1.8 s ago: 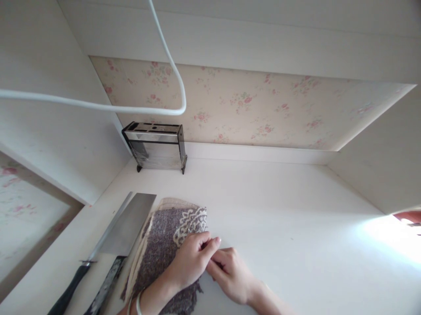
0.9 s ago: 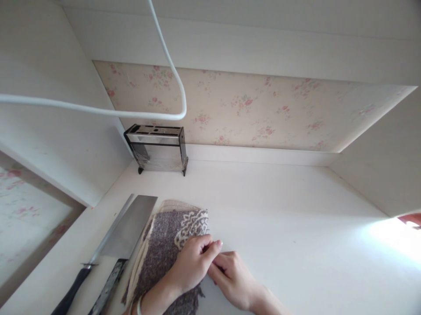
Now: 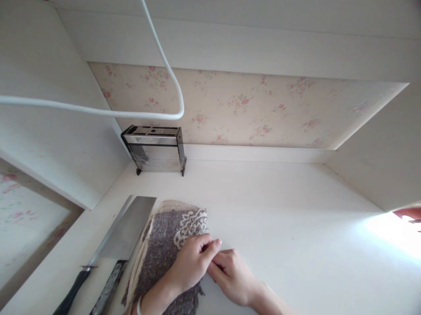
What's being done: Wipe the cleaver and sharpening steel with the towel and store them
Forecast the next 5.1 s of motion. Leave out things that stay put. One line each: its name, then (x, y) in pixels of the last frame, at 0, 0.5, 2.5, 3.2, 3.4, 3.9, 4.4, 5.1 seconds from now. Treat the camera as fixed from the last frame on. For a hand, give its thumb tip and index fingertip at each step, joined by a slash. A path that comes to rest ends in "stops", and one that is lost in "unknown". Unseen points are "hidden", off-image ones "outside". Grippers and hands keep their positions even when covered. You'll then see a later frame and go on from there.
steel knife holder with black frame: (156, 151) (156, 151) (157, 154) (232, 158) (235, 154) (231, 152) stops
purple-gray patterned towel: (164, 247) (164, 247) (164, 247) (164, 247) (164, 247) (164, 247) (164, 247) (200, 226)
left hand: (220, 239)/(207, 256) (220, 239)/(207, 256) (124, 141)/(134, 139) (213, 149)/(213, 145) (218, 146)/(217, 143) (210, 149)/(209, 144) (130, 283)/(129, 272) (119, 288)/(108, 284)

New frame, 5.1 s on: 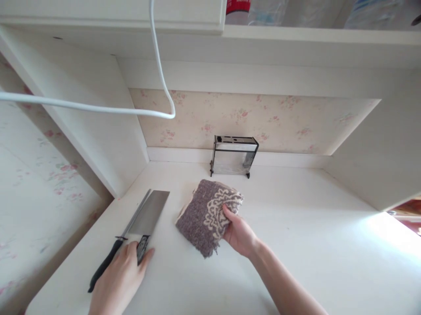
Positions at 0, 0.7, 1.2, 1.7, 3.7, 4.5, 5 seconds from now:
cleaver: (149, 217) (218, 197) (229, 200) (241, 197) (237, 190) (235, 199) (240, 223)
purple-gray patterned towel: (208, 215) (244, 209) (248, 221) hidden (242, 218) (253, 216) (278, 210)
left hand: (147, 251)/(138, 250) (213, 230)/(210, 225) (216, 233)/(217, 229) (215, 241)/(221, 234) (223, 222)/(224, 236) (214, 216)/(216, 229) (217, 224)/(218, 240)
right hand: (223, 206)/(214, 205) (251, 205)/(241, 197) (254, 210)/(244, 208) unknown

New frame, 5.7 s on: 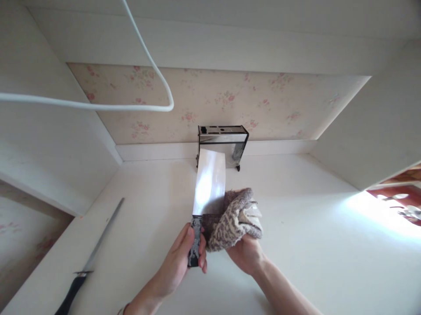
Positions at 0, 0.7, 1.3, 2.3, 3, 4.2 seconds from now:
cleaver: (209, 188) (230, 190) (234, 233) (228, 194) (238, 224) (237, 216)
purple-gray patterned towel: (234, 219) (239, 222) (266, 208) (221, 225) (279, 205) (288, 217)
left hand: (194, 229)/(204, 240) (204, 239)/(209, 253) (209, 257)/(205, 273) (196, 253)/(208, 238) (200, 264)/(216, 253) (231, 256)/(230, 252)
right hand: (232, 226)/(223, 227) (233, 221)/(230, 208) (258, 204)/(257, 201) (214, 230)/(217, 216) (275, 196)/(273, 192) (300, 212)/(289, 206)

